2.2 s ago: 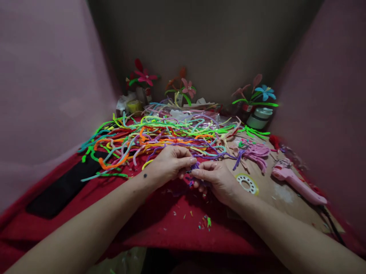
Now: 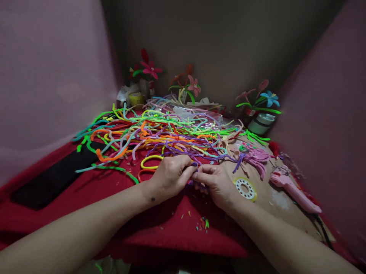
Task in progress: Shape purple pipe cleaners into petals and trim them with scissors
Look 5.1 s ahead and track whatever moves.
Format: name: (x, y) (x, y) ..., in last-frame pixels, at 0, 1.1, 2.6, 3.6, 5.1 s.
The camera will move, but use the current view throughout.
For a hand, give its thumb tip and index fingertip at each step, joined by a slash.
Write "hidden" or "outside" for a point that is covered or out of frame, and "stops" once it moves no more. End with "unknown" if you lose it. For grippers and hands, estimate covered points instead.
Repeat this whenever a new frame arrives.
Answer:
purple pipe cleaner petal: (196, 170) (193, 178) (199, 166) (208, 163) (197, 170)
left hand: (195, 166)/(187, 175) (196, 161)/(193, 169) (204, 176)/(202, 178) (203, 176)/(197, 173) (194, 169)/(195, 174)
right hand: (192, 174)/(197, 182) (190, 176)/(197, 182) (199, 165)/(203, 172) (210, 154)/(217, 164) (198, 171)/(202, 177)

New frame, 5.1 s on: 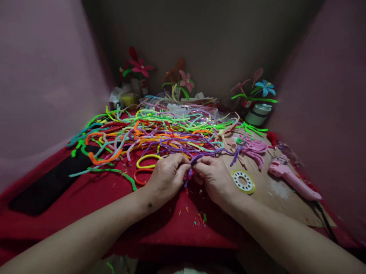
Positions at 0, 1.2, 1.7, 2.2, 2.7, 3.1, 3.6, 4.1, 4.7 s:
purple pipe cleaner petal: (191, 166) (188, 166) (190, 169) (189, 172) (192, 165) (193, 162) (202, 144) (208, 135) (208, 142)
left hand: (189, 165)/(190, 170) (191, 163)/(187, 165) (190, 161)/(193, 160) (190, 159)/(191, 165) (188, 164)/(186, 168) (187, 153)/(181, 165) (200, 149)/(196, 155) (213, 145)/(207, 148) (213, 146)/(208, 155)
right hand: (193, 167)/(197, 172) (186, 166)/(189, 178) (188, 171)/(194, 179) (185, 175)/(195, 182) (192, 161)/(200, 171) (192, 159)/(198, 168) (200, 145)/(206, 153) (208, 137)/(209, 139) (211, 138)/(207, 138)

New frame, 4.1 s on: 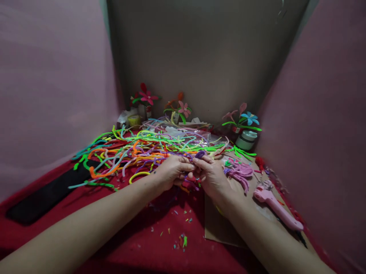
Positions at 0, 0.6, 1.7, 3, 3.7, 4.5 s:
purple pipe cleaner petal: (194, 158) (195, 164) (199, 165) (197, 165) (192, 169) (193, 167)
left hand: (198, 167)/(193, 170) (199, 168)/(194, 176) (197, 177)/(192, 178) (194, 172)/(192, 176) (192, 167)/(192, 169) (194, 171)/(192, 171)
right hand: (193, 160)/(196, 161) (197, 161)/(195, 160) (198, 161)/(204, 169) (199, 162)/(199, 168) (192, 167)/(195, 172) (194, 166)/(195, 176)

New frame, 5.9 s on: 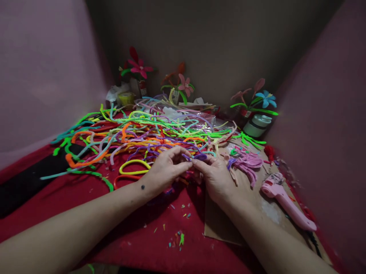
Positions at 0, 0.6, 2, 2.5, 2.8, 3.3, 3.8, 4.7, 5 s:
purple pipe cleaner petal: (190, 159) (191, 160) (190, 159) (189, 164) (193, 161) (190, 160) (195, 158) (239, 160) (239, 160)
left hand: (195, 163)/(192, 161) (191, 160)/(191, 161) (187, 157)/(189, 167) (190, 164)/(192, 181) (189, 169)/(184, 178) (190, 159)/(195, 171) (193, 165)/(187, 176) (226, 143)/(223, 142) (191, 145)/(189, 146)
right hand: (191, 161)/(194, 168) (193, 159)/(197, 165) (192, 163)/(200, 168) (193, 162)/(195, 169) (193, 162)/(194, 166) (194, 158)/(198, 165) (197, 156)/(198, 160) (164, 217)/(182, 219) (166, 213)/(177, 219)

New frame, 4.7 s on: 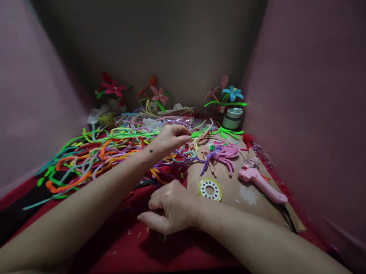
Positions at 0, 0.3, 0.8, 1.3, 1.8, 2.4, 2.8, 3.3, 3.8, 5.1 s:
long purple pipe cleaner: (182, 155) (182, 155) (163, 159) (152, 152) (173, 147) (191, 150) (184, 131) (190, 143) (194, 142) (176, 167)
left hand: (193, 141)/(193, 141) (163, 150)/(163, 151) (155, 163)/(155, 166) (128, 149)/(130, 150) (150, 161)/(151, 165) (155, 166)/(158, 173) (157, 159)/(158, 168) (165, 168)/(160, 178) (163, 172)/(157, 182) (165, 184)/(178, 177)
right hand: (139, 221)/(160, 220) (142, 217)/(156, 221) (178, 164)/(175, 165) (177, 150)/(177, 157) (199, 127)/(199, 135) (218, 114)/(215, 126) (198, 126)/(190, 127) (197, 133)/(191, 137) (201, 127)/(196, 136) (184, 144)/(188, 147)

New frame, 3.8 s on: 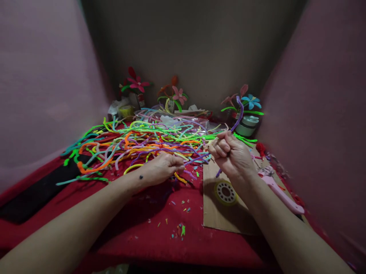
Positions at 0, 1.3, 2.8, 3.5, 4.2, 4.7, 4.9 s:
long purple pipe cleaner: (220, 142) (201, 163) (180, 144) (187, 159) (182, 147) stops
left hand: (186, 167)/(179, 176) (196, 176)/(207, 173) (180, 145)/(182, 144) (188, 159)/(189, 160) (187, 160)/(187, 162) (187, 157)/(185, 159) (187, 158)/(186, 163)
right hand: (227, 128)/(224, 136) (206, 144)/(211, 146) (208, 141)/(208, 137) (184, 164)/(178, 166) (183, 169)/(181, 179) (184, 165)/(180, 173) (183, 163)/(181, 173)

